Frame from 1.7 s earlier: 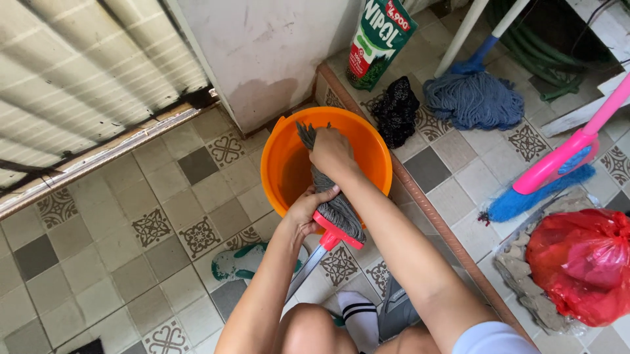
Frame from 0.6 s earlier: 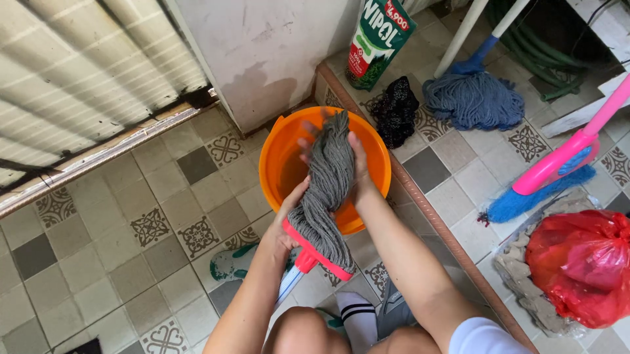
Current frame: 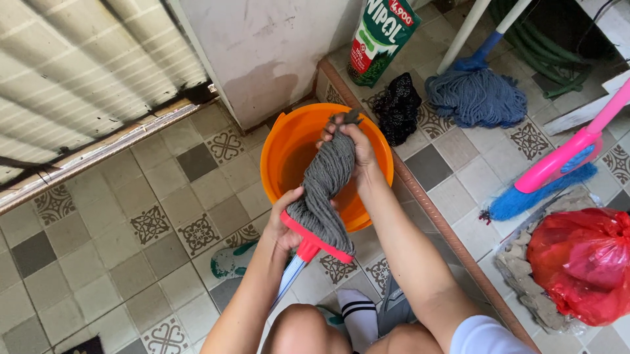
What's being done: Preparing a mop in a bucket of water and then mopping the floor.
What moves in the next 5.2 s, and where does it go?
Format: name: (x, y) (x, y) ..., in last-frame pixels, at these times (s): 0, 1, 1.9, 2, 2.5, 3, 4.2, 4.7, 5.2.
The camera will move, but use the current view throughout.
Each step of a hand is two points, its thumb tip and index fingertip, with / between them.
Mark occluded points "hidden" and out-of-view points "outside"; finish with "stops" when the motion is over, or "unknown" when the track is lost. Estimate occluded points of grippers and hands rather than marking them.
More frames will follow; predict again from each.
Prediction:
grey string mop with red clamp and pale blue handle: (313, 239) (330, 226) (325, 229) (320, 228) (320, 233) (312, 233) (320, 202) (326, 201) (318, 201)
left hand: (300, 188)/(326, 193) (340, 183)/(333, 174) (327, 179)/(331, 185) (319, 179)/(323, 185) (298, 193)/(318, 188) (292, 186)/(328, 188) (329, 156)/(315, 159) (332, 157)/(318, 160) (323, 155)/(324, 166)
right hand: (344, 127)/(342, 121) (305, 124)/(310, 115) (306, 126)/(309, 122) (317, 127)/(316, 126) (338, 125)/(318, 121) (334, 112)/(321, 115) (300, 110)/(305, 91) (309, 114)/(313, 101) (317, 106)/(322, 93)

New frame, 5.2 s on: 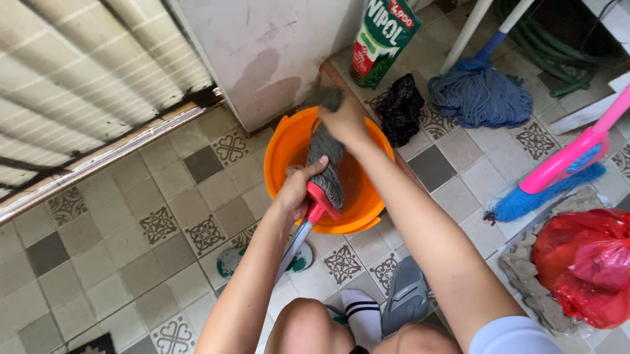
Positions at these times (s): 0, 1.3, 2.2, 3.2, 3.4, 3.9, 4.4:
grey string mop with red clamp and pale blue handle: (320, 204) (346, 230) outside outside hidden hidden hidden
left hand: (324, 159)/(326, 170) (341, 164)/(357, 173) (474, 218)/(519, 226) unknown
right hand: (319, 110)/(324, 97) (379, 203)/(351, 206) outside outside unknown

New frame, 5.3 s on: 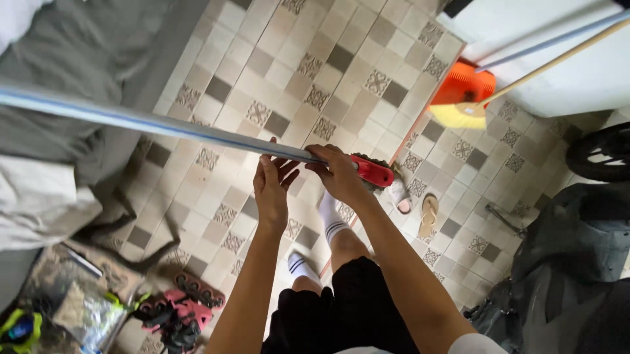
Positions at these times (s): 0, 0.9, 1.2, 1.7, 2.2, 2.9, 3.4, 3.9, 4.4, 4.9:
grey string mop with red clamp and pale blue handle: (258, 147) outside outside outside outside outside outside outside outside outside
left hand: (263, 156)/(275, 140) outside outside outside outside outside outside outside outside outside
right hand: (307, 166)/(306, 150) outside outside outside outside outside outside outside outside outside

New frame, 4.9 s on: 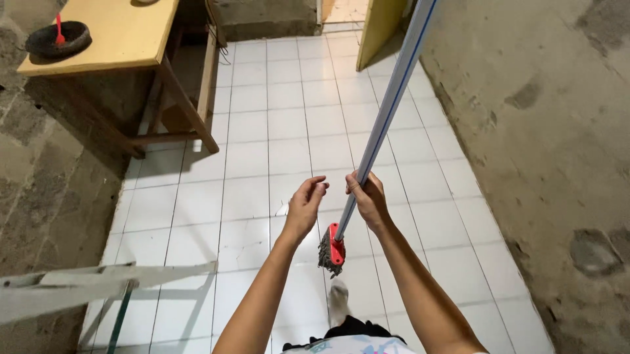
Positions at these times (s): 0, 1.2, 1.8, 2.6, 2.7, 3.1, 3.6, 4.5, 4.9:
grey string mop with red clamp and pale blue handle: (366, 164) (324, 35) outside outside outside outside outside outside outside
left hand: (323, 185)/(326, 178) (317, 35)/(320, 34) outside outside outside outside outside outside outside
right hand: (348, 175)/(349, 181) (315, 52)/(311, 51) (319, 21)/(319, 21) outside outside outside outside outside outside

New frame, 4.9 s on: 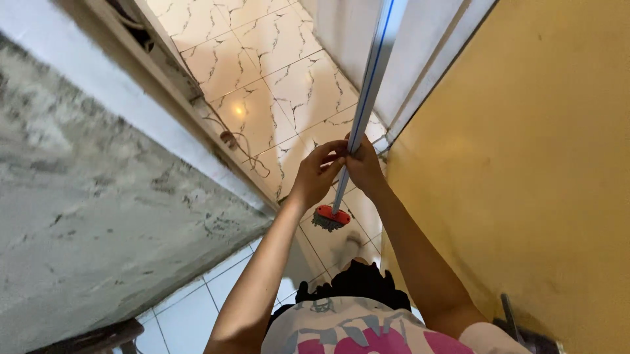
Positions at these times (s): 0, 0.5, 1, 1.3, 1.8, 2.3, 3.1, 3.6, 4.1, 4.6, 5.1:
grey string mop with red clamp and pale blue handle: (355, 138) (352, 52) outside outside outside outside outside outside outside outside outside
left hand: (342, 159)/(346, 143) (343, 68)/(344, 55) (335, 10)/outside outside outside outside outside outside outside outside outside
right hand: (343, 155)/(343, 141) (343, 77)/(342, 51) (334, 26)/(329, 9) outside outside outside outside outside outside outside outside

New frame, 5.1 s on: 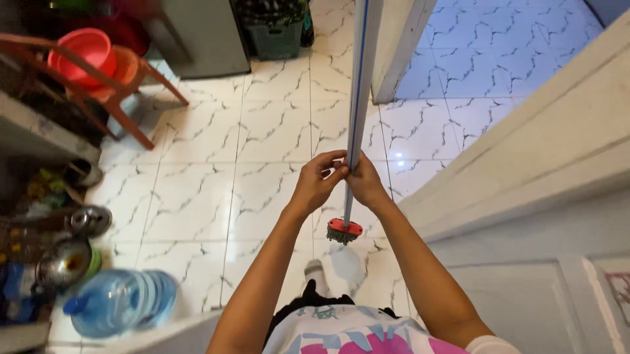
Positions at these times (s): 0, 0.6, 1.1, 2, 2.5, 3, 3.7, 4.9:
grey string mop with red clamp and pale blue handle: (353, 149) (352, 92) (374, 31) outside outside outside outside outside
left hand: (347, 170)/(349, 155) (343, 100)/(346, 88) (368, 35)/(371, 29) outside outside outside outside outside
right hand: (342, 168)/(344, 160) (337, 111)/(338, 99) (361, 52)/(363, 44) (432, 4)/outside (473, 3)/outside outside outside outside

